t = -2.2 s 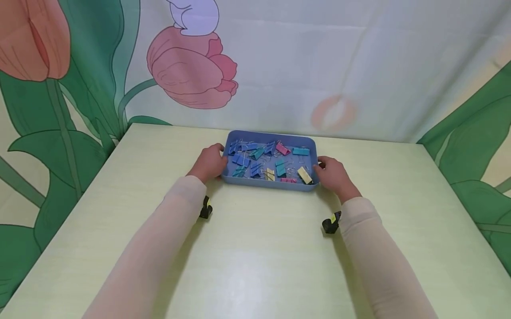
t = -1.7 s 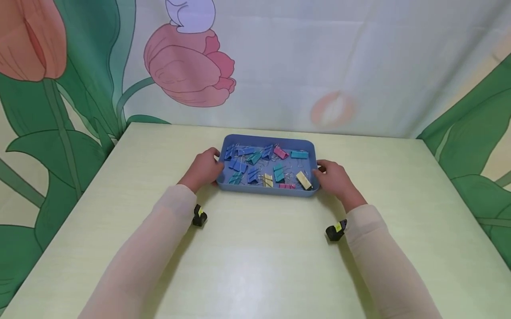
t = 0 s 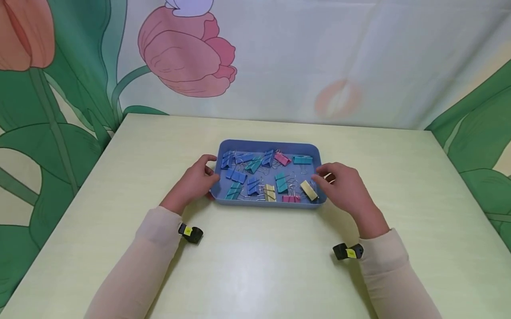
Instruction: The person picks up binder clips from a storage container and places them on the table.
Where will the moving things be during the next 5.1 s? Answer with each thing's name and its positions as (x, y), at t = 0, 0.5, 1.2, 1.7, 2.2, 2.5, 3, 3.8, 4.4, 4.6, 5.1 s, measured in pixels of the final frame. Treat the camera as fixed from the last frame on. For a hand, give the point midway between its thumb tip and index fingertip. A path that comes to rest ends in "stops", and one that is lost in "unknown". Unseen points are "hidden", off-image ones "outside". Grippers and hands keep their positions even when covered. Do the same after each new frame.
yellow binder clip: (309, 191) (307, 190) (307, 185) (327, 162) (332, 162) (329, 170) (328, 174) stops
right hand: (302, 174) (295, 182) (301, 177) (323, 160) (328, 165) (321, 171) (317, 173) (317, 169) (288, 180) (282, 183) (277, 187)

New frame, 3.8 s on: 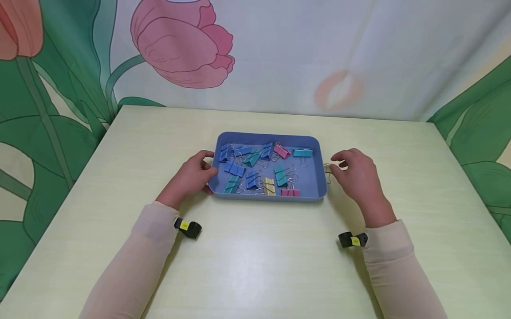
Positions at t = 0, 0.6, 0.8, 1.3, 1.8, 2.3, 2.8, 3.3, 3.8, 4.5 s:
pink binder clip: (291, 192) (291, 192) (291, 192) (288, 192) (291, 189) (306, 177) (334, 157) (349, 161) (344, 169) (343, 169)
right hand: (317, 163) (288, 174) (282, 177) (276, 181) (281, 182) (297, 168) (326, 148) (341, 151) (338, 159) (338, 158)

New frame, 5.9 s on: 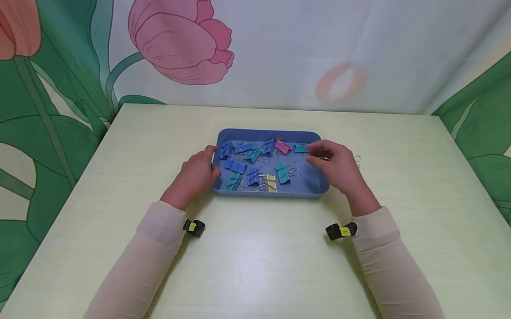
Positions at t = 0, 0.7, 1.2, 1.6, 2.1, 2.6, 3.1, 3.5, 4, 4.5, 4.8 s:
teal binder clip: (283, 174) (283, 174) (283, 177) (285, 181) (301, 166) (323, 148) (338, 152) (342, 165) (337, 178) (333, 179) (333, 178)
right hand: (295, 154) (281, 164) (281, 165) (281, 167) (298, 155) (320, 140) (333, 144) (337, 155) (332, 166) (326, 169) (326, 169)

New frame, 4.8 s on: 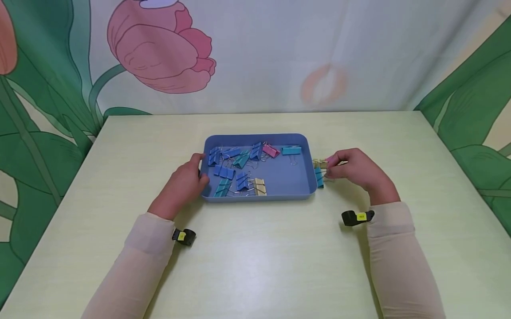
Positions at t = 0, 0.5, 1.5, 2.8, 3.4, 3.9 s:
yellow binder clip: (259, 187) (259, 187) (259, 187) hidden hidden (270, 179)
right hand: (314, 169) (312, 169) (294, 157) (243, 183) (249, 180) (262, 173)

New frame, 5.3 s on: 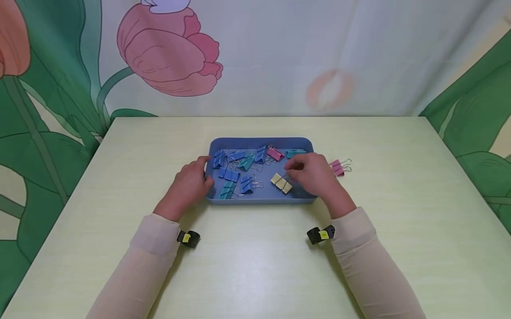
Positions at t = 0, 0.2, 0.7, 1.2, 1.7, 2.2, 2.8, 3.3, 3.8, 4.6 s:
yellow binder clip: (281, 183) (282, 181) (319, 162) (342, 159) (341, 177) (334, 183) stops
right hand: (277, 170) (281, 168) (317, 154) (335, 151) (333, 165) (331, 171) (333, 167) (330, 159) (313, 152) (291, 149)

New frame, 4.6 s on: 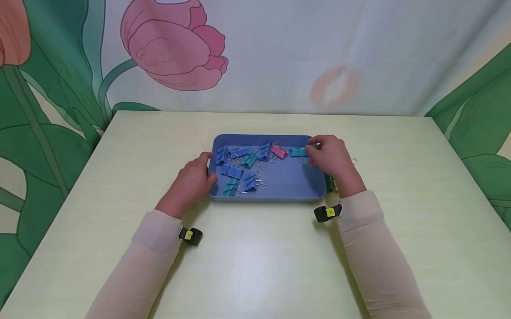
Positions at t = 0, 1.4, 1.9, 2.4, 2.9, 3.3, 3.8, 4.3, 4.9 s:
turquoise binder clip: (300, 152) (296, 140) (316, 138) (341, 139) (358, 144) (365, 154) (366, 167) (357, 174) (357, 174)
right hand: (295, 147) (294, 141) (313, 138) (337, 138) (353, 141) (359, 146) (359, 155) (351, 162) (350, 161)

